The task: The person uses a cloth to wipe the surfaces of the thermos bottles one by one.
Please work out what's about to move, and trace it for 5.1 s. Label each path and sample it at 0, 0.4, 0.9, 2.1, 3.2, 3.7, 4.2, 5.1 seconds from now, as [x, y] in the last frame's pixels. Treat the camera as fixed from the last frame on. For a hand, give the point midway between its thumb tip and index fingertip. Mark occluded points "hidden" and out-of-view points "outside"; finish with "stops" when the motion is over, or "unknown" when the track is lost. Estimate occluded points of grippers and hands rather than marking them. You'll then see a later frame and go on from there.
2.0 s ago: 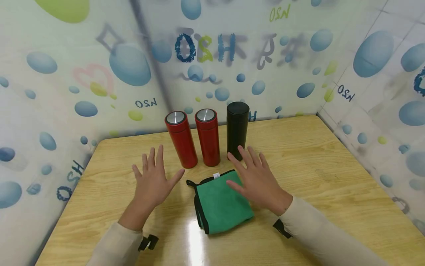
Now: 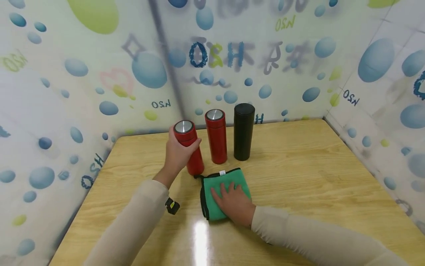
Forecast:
red thermos with silver top: [190, 149] [189, 159] [193, 173] [210, 184] stops
green cloth with black trim: [224, 194] [223, 190] [232, 194] [233, 189] hidden [231, 191] [237, 188] [232, 191]
left hand: [187, 131] [187, 142] [191, 155] [210, 167] [210, 168] [210, 168] [210, 167] [203, 166]
right hand: [215, 199] [214, 195] [233, 198] [222, 198] unknown

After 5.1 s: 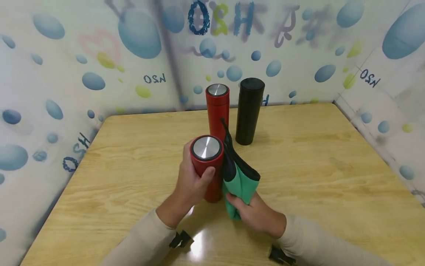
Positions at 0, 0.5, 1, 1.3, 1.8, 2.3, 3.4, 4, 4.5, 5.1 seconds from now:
right hand: [223, 196] [226, 200] [224, 195] [226, 197] [223, 195] [220, 189] [222, 190] [221, 184] stops

